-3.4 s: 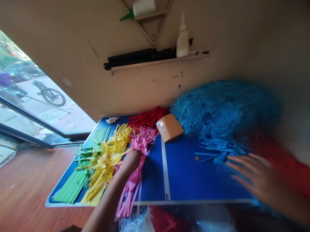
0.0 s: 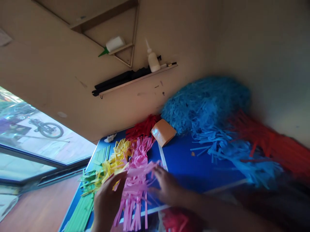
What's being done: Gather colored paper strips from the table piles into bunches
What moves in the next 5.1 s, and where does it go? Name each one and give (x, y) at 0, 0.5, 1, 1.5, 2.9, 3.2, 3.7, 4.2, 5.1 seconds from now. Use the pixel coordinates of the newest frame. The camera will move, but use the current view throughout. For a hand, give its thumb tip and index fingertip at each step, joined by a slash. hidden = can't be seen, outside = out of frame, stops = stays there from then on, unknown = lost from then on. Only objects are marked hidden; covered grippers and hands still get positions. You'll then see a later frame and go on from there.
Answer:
pink fringed paper sheet: (136, 179) (144, 179) (153, 180) (182, 170) (176, 175) (182, 176) (180, 174) (182, 174) (181, 171)
left hand: (124, 177)/(127, 173) (138, 175)/(140, 172) (149, 200)/(154, 191) (183, 183)/(187, 180) unknown
right hand: (148, 188)/(148, 169) (148, 199)/(140, 194) unknown

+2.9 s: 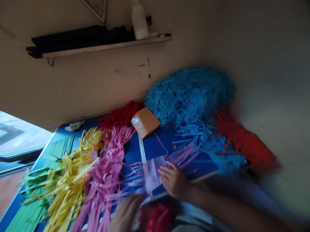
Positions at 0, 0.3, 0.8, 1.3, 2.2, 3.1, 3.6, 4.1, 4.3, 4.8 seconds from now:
pink fringed paper sheet: (155, 173) (162, 173) (160, 171) (162, 171) (161, 168) (160, 166) (162, 165) (160, 165) (158, 167) (161, 166)
right hand: (163, 179)/(159, 180) (172, 173)/(168, 174) (168, 164)/(169, 166) (169, 162)/(171, 165) (176, 167)/(169, 166) (166, 159)/(169, 161) (169, 155)/(169, 153) (164, 164)/(166, 164) (164, 167)/(166, 166) (170, 159)/(174, 161)

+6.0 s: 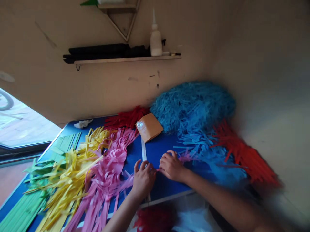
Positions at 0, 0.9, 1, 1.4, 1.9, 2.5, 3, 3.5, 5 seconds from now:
pink fringed paper sheet: (158, 170) (160, 171) (160, 171) (160, 170) (164, 192) (164, 200) (158, 192) (159, 203) hidden
left hand: (153, 171)/(155, 173) (150, 170)/(150, 172) (151, 169)/(153, 171) (156, 172)/(160, 174) (157, 184)/(162, 185) (162, 186)/(163, 188) (153, 187)/(154, 187) (153, 180)/(153, 187) unknown
right hand: (158, 171)/(160, 169) (169, 166)/(172, 168) (169, 166)/(171, 167) (163, 169)/(163, 172) (162, 187)/(161, 188) (164, 186)/(165, 183) (157, 171)/(158, 172) (169, 137)/(168, 139) (170, 136)/(168, 137)

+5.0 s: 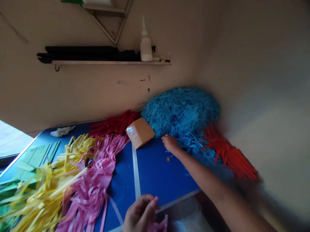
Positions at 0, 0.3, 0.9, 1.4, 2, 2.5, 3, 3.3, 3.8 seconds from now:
pink fringed paper sheet: hidden (151, 222) (153, 227) (154, 230) (155, 223) (164, 224) (164, 221) (167, 223) outside
right hand: (163, 141)/(161, 141) (153, 183)/(152, 182) (158, 191)/(159, 191) (157, 193)/(157, 194) (161, 194)/(161, 196) (168, 198)/(167, 201) (174, 200)/(172, 202) (183, 208)/(181, 202) (177, 209)/(174, 211)

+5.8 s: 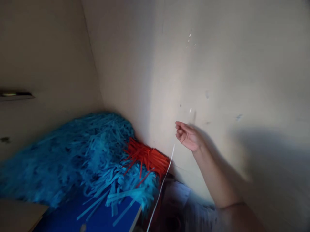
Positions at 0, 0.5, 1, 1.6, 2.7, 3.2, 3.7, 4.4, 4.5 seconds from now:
thin white string: (161, 188) outside outside hidden hidden hidden hidden hidden hidden
right hand: (178, 126)/(175, 128) outside outside unknown

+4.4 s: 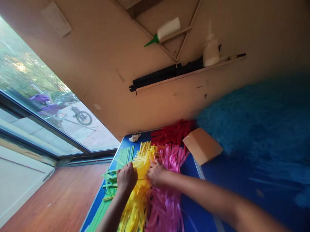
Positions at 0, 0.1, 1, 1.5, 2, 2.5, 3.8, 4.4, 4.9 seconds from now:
yellow fringed paper sheet: (140, 171) (139, 173) (173, 185) (249, 220) (261, 228) (250, 221) (246, 214) (255, 213) (249, 212)
left hand: (133, 169)/(132, 168) (129, 168)/(130, 167) (157, 188)/(162, 172) outside/(235, 220) outside/(248, 226) (228, 225)/(229, 230) (220, 207)/(218, 216) (225, 216)/(231, 217) (225, 218)/(232, 218)

